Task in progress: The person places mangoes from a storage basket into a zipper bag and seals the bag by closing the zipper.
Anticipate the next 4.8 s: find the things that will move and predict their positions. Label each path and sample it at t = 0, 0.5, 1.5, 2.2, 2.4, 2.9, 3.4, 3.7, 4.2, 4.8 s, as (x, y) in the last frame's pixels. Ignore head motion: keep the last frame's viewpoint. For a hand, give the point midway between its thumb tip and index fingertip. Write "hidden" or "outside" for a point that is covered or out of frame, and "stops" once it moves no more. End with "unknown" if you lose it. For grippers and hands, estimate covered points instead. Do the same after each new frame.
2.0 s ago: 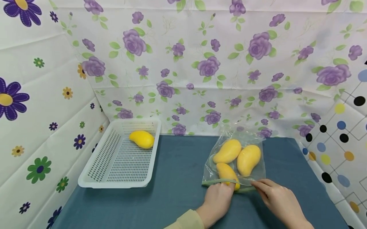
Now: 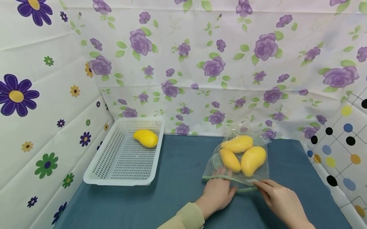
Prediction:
left hand: (231, 178) (225, 188) (209, 184) (190, 176) (182, 172) (161, 160) (149, 153) (146, 150) (147, 143) (146, 144)

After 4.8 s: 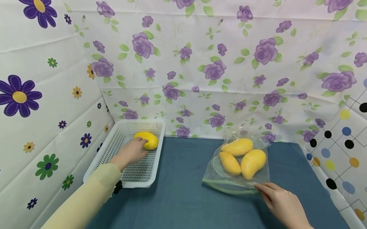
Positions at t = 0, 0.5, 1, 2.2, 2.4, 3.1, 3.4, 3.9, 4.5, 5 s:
bright yellow mango: (147, 140) (147, 140) (147, 140) (147, 140) (147, 141) (140, 146) (138, 147) stops
left hand: (147, 146) (147, 146) (144, 144) (148, 140) (149, 138) (146, 144) (144, 145) (141, 148) stops
right hand: (252, 188) (251, 189) (252, 188) (251, 196) (251, 196) (251, 194) stops

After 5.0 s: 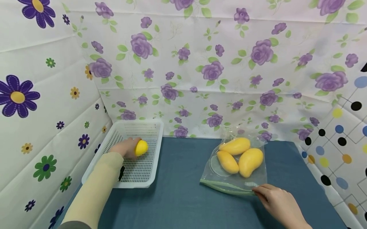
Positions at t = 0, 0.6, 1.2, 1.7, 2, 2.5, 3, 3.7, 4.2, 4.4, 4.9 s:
bright yellow mango: (136, 148) (144, 138) (155, 134) (184, 144) (193, 151) (206, 173) (214, 187) (222, 196) (225, 203) (224, 200) (222, 192)
left hand: (138, 148) (147, 138) (158, 134) (184, 143) (192, 151) (206, 172) (211, 186) (219, 194) (221, 200) (222, 198) (220, 192)

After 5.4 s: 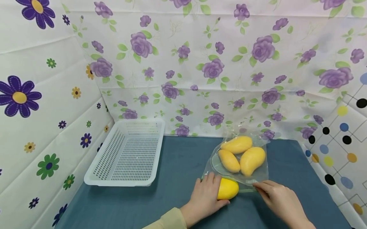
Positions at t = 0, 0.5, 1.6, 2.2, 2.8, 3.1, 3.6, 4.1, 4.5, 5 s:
bright yellow mango: (224, 189) (230, 189) (239, 178) (238, 178) (235, 177) (237, 175) stops
left hand: (222, 189) (220, 189) (224, 179) (220, 179) (228, 191) (232, 190) (233, 195) (239, 194) (240, 195) (244, 206)
right hand: (250, 186) (249, 186) (249, 185) (248, 187) (248, 187) (249, 188) (250, 190) (250, 190) (250, 191) (260, 200)

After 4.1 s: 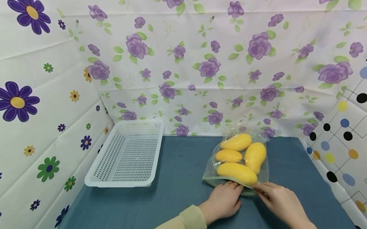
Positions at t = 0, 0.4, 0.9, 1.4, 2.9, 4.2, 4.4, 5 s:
left hand: (239, 192) (240, 193) (243, 205) (251, 195) (260, 191) (242, 187) (239, 186) (239, 186)
right hand: (249, 189) (250, 190) (260, 198) (263, 198) (263, 196) (264, 199) (265, 200) (247, 191)

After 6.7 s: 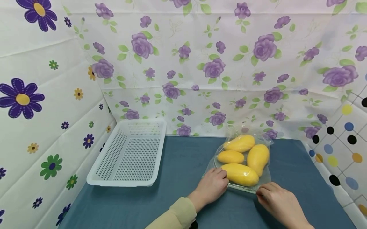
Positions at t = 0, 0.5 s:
left hand: (223, 182) (210, 178)

